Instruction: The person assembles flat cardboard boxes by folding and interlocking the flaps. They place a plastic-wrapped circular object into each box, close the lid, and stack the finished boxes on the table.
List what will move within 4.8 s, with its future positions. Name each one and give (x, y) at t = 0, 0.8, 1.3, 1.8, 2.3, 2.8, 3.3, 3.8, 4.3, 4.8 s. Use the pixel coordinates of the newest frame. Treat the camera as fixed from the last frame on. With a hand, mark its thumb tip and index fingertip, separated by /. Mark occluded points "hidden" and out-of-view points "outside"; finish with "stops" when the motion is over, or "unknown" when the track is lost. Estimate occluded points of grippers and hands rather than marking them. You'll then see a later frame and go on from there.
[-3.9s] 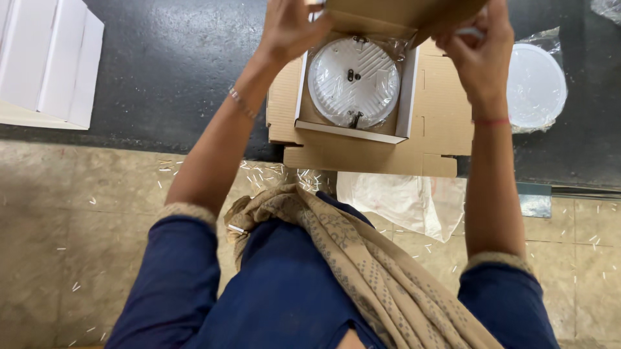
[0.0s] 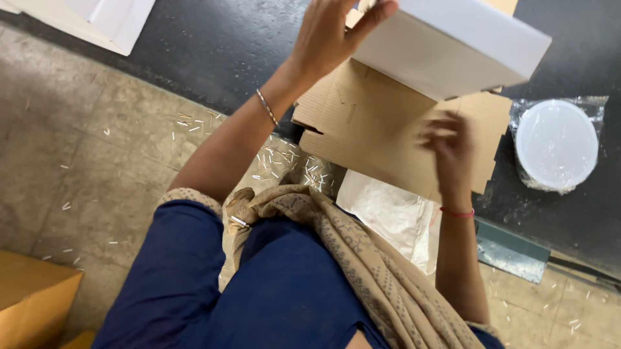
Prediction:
white cardboard box with lid: (448, 45) (445, 50) (347, 40) (205, 43) (209, 34) (198, 29) (232, 22) stops
left hand: (389, 14)/(380, 6) (337, 140)/(341, 110) (249, 110)/(258, 87) (184, 73)/(120, 78) (263, 87)/(250, 44) (251, 80)/(229, 37) (253, 97)/(232, 70) (258, 107)/(253, 89) (304, 118)/(285, 94) (306, 101)/(299, 84)
right hand: (428, 132)/(448, 116) (465, 103)/(529, 61) (382, 102)/(392, 86) (293, 140)/(282, 115) (311, 157)/(306, 147) (420, 128)/(441, 112) (332, 116)/(364, 80) (289, 178)/(283, 151) (442, 158)/(479, 145) (445, 159)/(480, 145)

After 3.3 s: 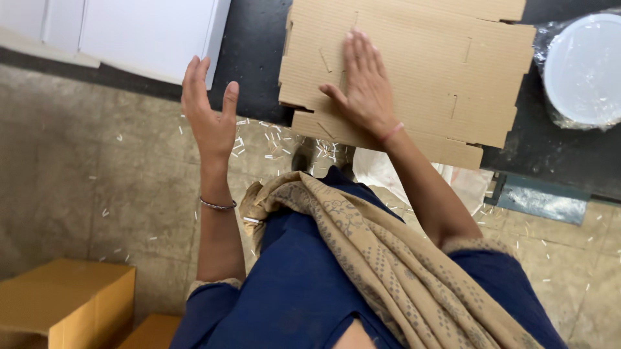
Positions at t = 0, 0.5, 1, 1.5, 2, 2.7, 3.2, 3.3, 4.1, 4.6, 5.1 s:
brown and white die-cut cardboard box blank: (406, 66) (406, 66) (406, 65) (407, 61) (409, 57) (410, 56) (408, 56) (410, 51) (397, 57) stops
left hand: (234, 85)/(206, 60) (241, 96)/(231, 76) (294, 95)/(270, 73) (290, 78)/(280, 59) (287, 92)/(292, 88) (385, 130)/(369, 87) (356, 41)/(345, 25) outside (370, 24)/outside outside unknown
right hand: (324, 86)/(354, 37) (289, 164)/(277, 136) (455, 109)/(498, 87) (458, 110)/(498, 86) (536, 139)/(532, 116) (389, 124)/(422, 91) (487, 68)/(459, 58) (493, 29)/(462, 27) (445, 44)/(475, 7) (445, 6)/(442, 11) outside

